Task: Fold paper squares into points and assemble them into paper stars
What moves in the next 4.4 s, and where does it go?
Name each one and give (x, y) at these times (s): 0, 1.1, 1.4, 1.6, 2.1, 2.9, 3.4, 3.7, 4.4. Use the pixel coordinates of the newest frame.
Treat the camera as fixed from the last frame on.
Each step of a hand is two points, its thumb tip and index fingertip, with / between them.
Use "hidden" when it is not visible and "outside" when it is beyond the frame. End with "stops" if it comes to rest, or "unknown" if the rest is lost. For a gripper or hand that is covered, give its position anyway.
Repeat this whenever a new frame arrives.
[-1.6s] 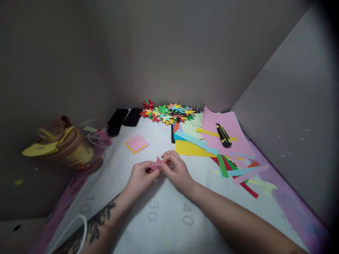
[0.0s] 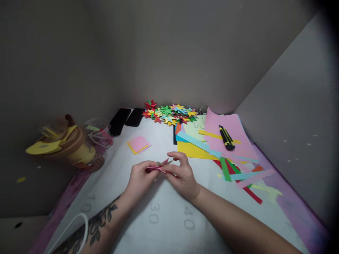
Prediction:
left hand: (159, 170)/(161, 171) (160, 170)/(160, 172) (160, 170)/(161, 172) (162, 170)/(162, 171) (163, 172)/(162, 176) (163, 168)/(159, 165) stops
right hand: (166, 170)/(161, 170) (164, 169)/(161, 168) (163, 169)/(161, 168) (164, 168)/(163, 170) (164, 166)/(170, 155) (167, 165)/(170, 153) (164, 171)/(161, 169) stops

